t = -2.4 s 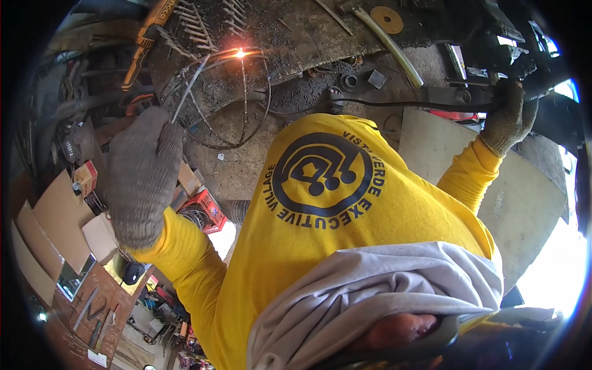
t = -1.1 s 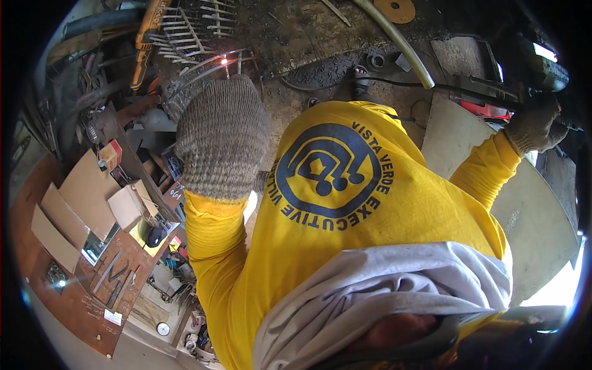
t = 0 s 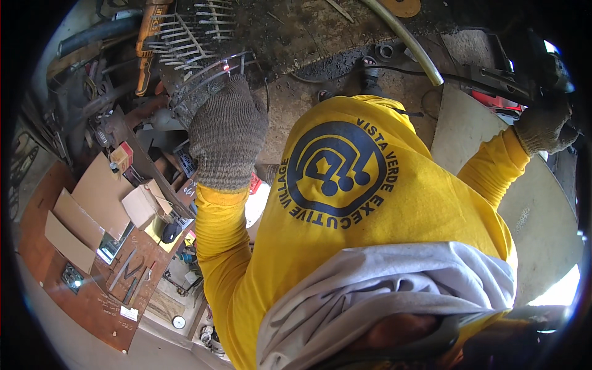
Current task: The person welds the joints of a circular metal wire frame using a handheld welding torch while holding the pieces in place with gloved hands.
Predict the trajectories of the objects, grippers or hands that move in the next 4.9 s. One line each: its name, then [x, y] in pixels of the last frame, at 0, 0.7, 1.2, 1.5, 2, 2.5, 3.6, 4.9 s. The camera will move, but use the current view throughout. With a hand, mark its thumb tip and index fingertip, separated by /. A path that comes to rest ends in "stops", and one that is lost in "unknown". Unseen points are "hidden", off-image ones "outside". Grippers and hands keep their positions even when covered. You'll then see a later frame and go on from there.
handheld welding torch (electrode holder): [548, 70] [546, 60] hidden [308, 11] [192, 128] [215, 109] [203, 42] [216, 36]
short straight metal rod: hidden [264, 102] [332, 66] [287, 59] [229, 58] [288, 40] hidden hidden
left hand: [245, 96]/[233, 85] [247, 140]/[245, 121] [319, 120]/[318, 98] [346, 105]/[318, 63] [269, 111]/[257, 102] [283, 121]/[266, 104] [237, 83]/[233, 58] [219, 58]/[233, 41]

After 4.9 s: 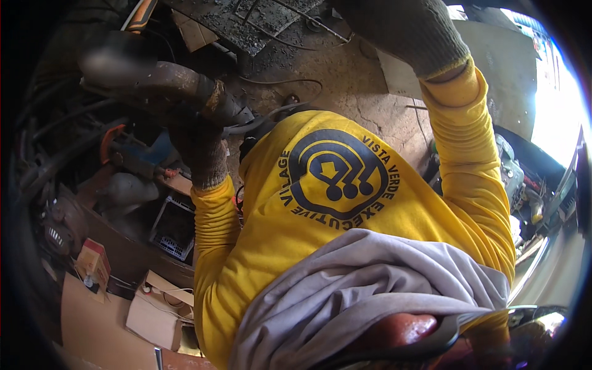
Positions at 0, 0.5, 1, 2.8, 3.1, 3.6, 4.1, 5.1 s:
handheld welding torch (electrode holder): [162, 85] [162, 79] [264, 3] [148, 88] [157, 80] [176, 71] [221, 48] [265, 35]
short straight metal rod: hidden hidden hidden hidden hidden outside [371, 4] [372, 13]
left hand: [173, 109]/[181, 85] [210, 106]/[198, 89] [280, 49]/[282, 36] [203, 86]/[196, 76] [222, 83]/[210, 72] [217, 82]/[216, 70] [257, 63]/[262, 48] [287, 79]/[290, 52]
right hand: outside outside [408, 32]/[398, 14] [339, 1]/outside [417, 30]/[418, 1] [415, 36]/[403, 18] [407, 41]/[400, 23] [412, 56]/[404, 35]

